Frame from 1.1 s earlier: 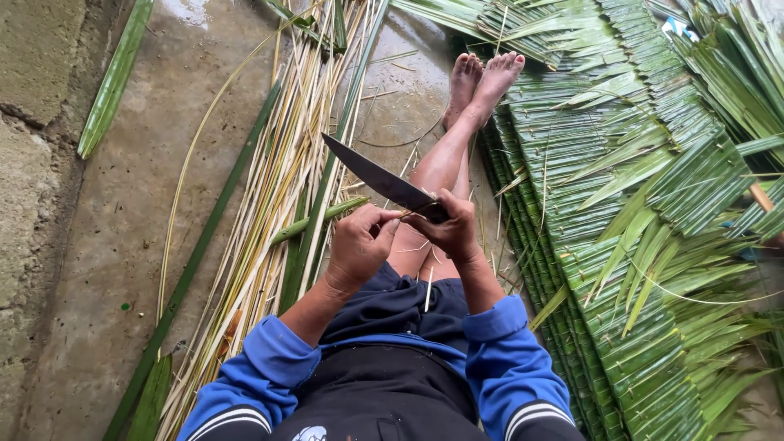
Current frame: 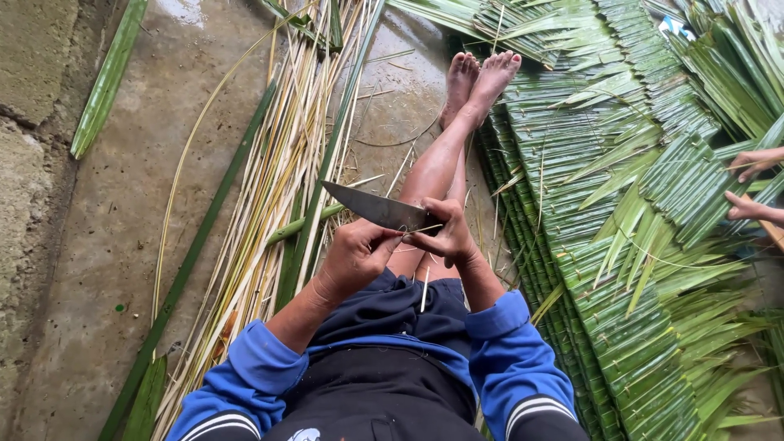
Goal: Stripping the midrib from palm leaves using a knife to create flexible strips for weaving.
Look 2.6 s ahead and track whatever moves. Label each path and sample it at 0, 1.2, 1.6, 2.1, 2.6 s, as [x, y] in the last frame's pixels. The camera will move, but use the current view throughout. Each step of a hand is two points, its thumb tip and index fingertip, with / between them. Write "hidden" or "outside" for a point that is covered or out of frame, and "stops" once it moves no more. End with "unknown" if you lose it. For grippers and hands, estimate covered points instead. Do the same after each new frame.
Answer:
large knife with wooden handle: [392, 214] [383, 209] [407, 183] [394, 253] [409, 270]
thin green palm strip: [405, 233] [400, 228] [387, 217] [342, 230] [353, 237]
left hand: [403, 239]/[403, 238] [394, 230]/[398, 235] [387, 222]/[389, 213] [357, 188]/[367, 184] [366, 192]/[379, 189]
right hand: [401, 239]/[422, 227] [394, 233]/[424, 217] [407, 222]/[428, 225] [407, 254]/[413, 260] [413, 209]/[415, 187]

